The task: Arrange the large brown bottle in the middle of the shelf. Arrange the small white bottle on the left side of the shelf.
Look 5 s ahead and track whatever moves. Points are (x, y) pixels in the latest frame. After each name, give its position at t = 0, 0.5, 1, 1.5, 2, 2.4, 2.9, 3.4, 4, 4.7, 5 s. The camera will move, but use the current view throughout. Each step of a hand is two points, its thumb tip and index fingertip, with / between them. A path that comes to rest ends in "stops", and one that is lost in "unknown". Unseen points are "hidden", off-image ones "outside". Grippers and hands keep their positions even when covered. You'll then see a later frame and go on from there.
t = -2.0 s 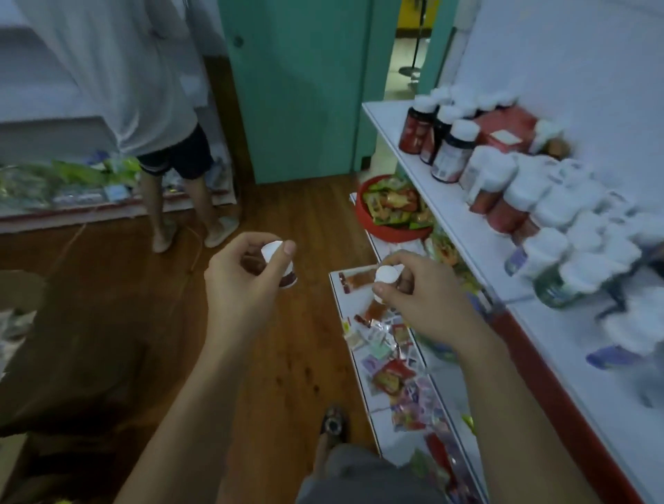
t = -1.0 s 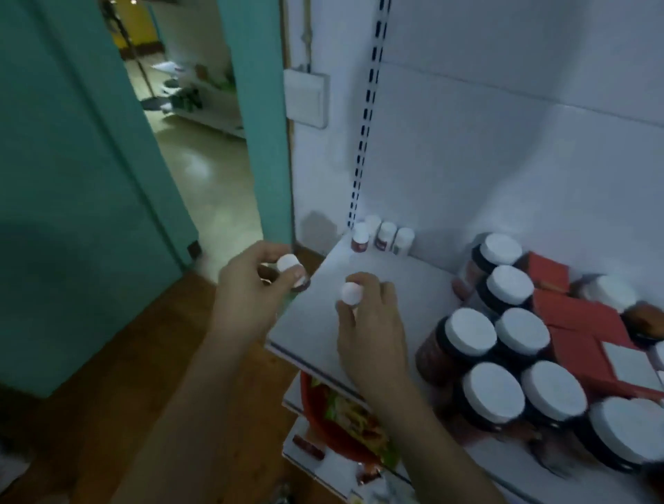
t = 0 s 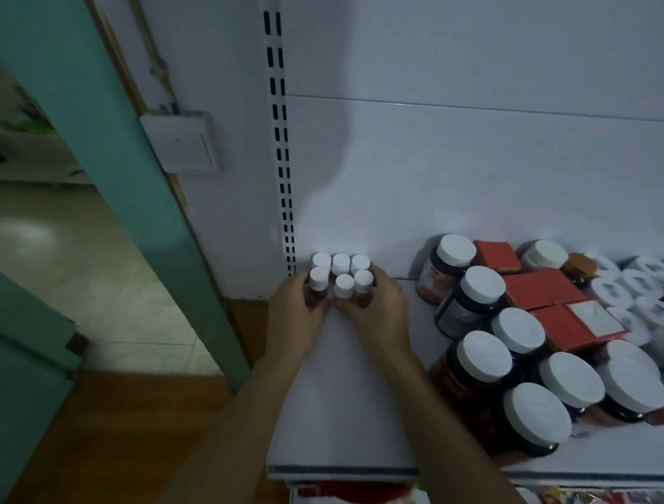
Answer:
large brown bottle with red Fe label: (472, 369) (472, 369) (472, 369) (478, 372) (573, 409) outside outside outside outside stops
large brown bottle with red Fe label: (522, 426) (522, 426) (522, 426) (518, 425) outside outside outside outside outside stops
left hand: (333, 297)/(321, 284) (327, 291)/(320, 282) (323, 311)/(299, 288) (513, 372)/(508, 338) (654, 407)/(601, 334) outside outside outside outside outside outside
right hand: (335, 293)/(356, 271) (337, 289)/(354, 275) (378, 304)/(381, 274) (533, 454)/(517, 393) outside outside outside outside outside outside outside

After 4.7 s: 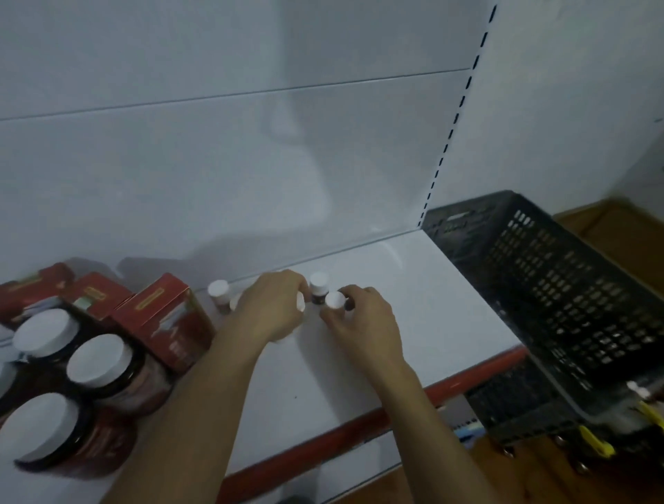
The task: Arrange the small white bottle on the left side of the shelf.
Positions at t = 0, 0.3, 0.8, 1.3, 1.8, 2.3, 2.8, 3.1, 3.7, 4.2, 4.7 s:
small white bottle with orange-marked label: (298, 302) (271, 263) hidden hidden hidden hidden hidden hidden hidden hidden hidden
small white bottle: (335, 303) (355, 280) outside hidden hidden hidden hidden hidden hidden hidden hidden
left hand: (298, 306)/(312, 300) (289, 267)/(284, 250) unknown
right hand: (326, 307)/(336, 301) (340, 286)/(356, 292) outside unknown

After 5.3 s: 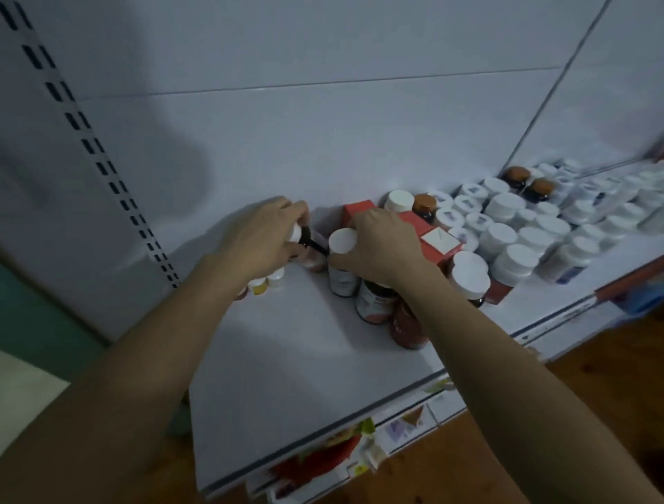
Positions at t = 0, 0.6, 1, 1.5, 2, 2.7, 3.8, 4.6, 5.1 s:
large brown bottle with pink and white label: (309, 247) (598, 207) outside outside outside outside outside hidden hidden
large brown bottle with grey-white label: (343, 262) (648, 203) outside outside outside outside outside hidden hidden
left hand: (303, 249)/(302, 226) outside/(625, 155) outside outside outside outside outside outside outside
right hand: (328, 251)/(358, 238) outside outside outside outside outside outside outside outside

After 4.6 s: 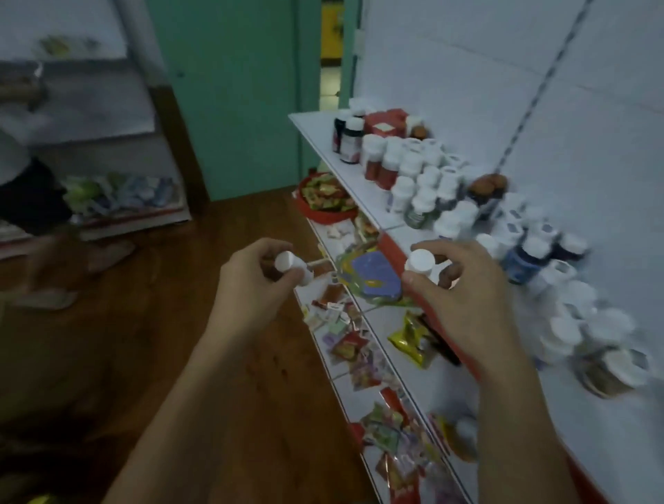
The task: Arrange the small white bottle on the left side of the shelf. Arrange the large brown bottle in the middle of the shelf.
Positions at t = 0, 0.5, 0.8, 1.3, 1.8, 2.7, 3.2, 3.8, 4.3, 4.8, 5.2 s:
small white bottle: (294, 268) (206, 147) (237, 109) (335, 92) (347, 91) (365, 110) (367, 114) stops
small white bottle with dark label: (419, 267) (264, 154) (275, 108) (353, 100) (375, 113) (377, 113) (377, 113) (377, 113) (377, 113) (377, 113) hidden
large brown bottle with pink and white label: hidden (358, 120) (358, 120) (358, 120) (358, 120) (358, 120) (358, 120) (358, 120) (358, 117) (342, 106) (380, 59)
large brown bottle with red label: (340, 132) (340, 132) (340, 132) (340, 132) (340, 132) (340, 132) (340, 132) (340, 132) (342, 127) (339, 119) (393, 81)
left hand: (303, 266)/(295, 243) (208, 146)/(204, 139) (240, 109)/(237, 106) (338, 96)/(342, 92) (348, 96)/(355, 91) (352, 111)/(357, 99) (351, 119)/(358, 109) (351, 110)/(355, 99) (353, 114)/(368, 103) (346, 98)/(354, 88) (385, 56)/(397, 39)
right hand: (405, 276)/(412, 254) (256, 158)/(255, 146) (269, 110)/(269, 100) (349, 98)/(356, 92) (368, 121)/(382, 107) (358, 113)/(372, 108) (359, 113)/(368, 118) (346, 114)/(364, 112) (341, 104)/(353, 107) (333, 104)/(349, 101) (386, 67)/(409, 53)

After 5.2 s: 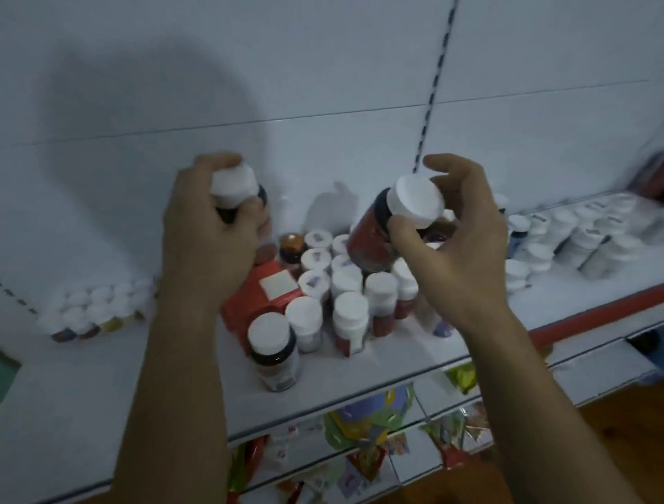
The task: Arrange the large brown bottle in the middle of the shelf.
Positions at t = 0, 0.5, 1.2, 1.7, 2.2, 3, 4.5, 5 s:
large brown bottle with pink and white label: (244, 213) outside outside outside outside outside hidden hidden
large brown bottle with red label: (392, 222) outside outside outside outside outside hidden hidden
small white bottle with yellow label: hidden hidden hidden outside outside outside outside (161, 398)
left hand: (255, 203)/(243, 162) outside outside outside outside outside outside (43, 484)/outside
right hand: (400, 215)/(425, 169) outside outside outside outside outside outside (154, 418)/(150, 399)

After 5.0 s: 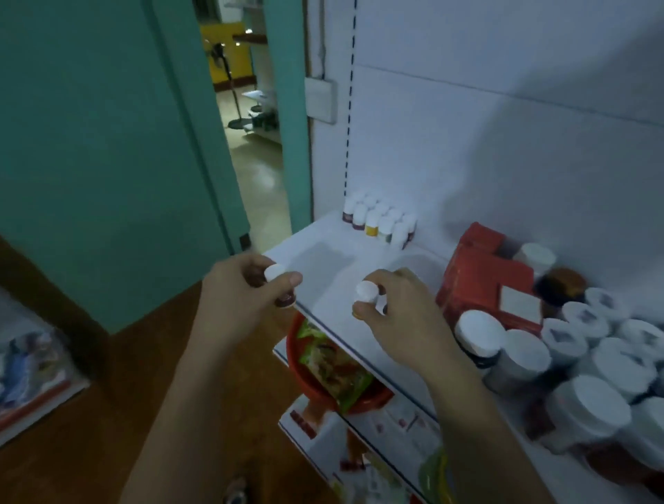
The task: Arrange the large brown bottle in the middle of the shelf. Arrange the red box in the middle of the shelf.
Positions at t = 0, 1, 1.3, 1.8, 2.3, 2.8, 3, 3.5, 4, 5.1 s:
small white bottle with dark red label: (280, 285) (394, 250) (419, 249) (410, 238) (413, 241) stops
small white bottle with yellow label: (367, 296) (419, 231) (419, 231) (414, 220) (413, 220) (409, 216) (408, 216) (408, 216) hidden hidden
red box: (478, 242) (478, 242) (478, 242) (478, 242) (478, 242) (478, 242) (478, 242) (478, 242) (473, 251) outside
red box: (514, 275) (514, 275) (514, 275) (514, 275) (514, 275) (514, 275) (514, 275) (514, 275) (499, 273) outside
left hand: (302, 276)/(285, 279) (378, 258)/(390, 240) (354, 224)/(360, 220) (353, 220)/(357, 199) (359, 220)/(357, 204) (367, 227)/(357, 201) (364, 226)/(355, 206) (343, 227)/(342, 219) (453, 250)/(490, 240) outside
right hand: (356, 303)/(362, 290) (397, 261)/(417, 236) (410, 248)/(420, 242) (385, 235)/(409, 226) (387, 235)/(411, 230) (373, 228)/(408, 233) (373, 230)/(408, 233) (389, 251)/(418, 247) (451, 269)/(485, 255) unknown

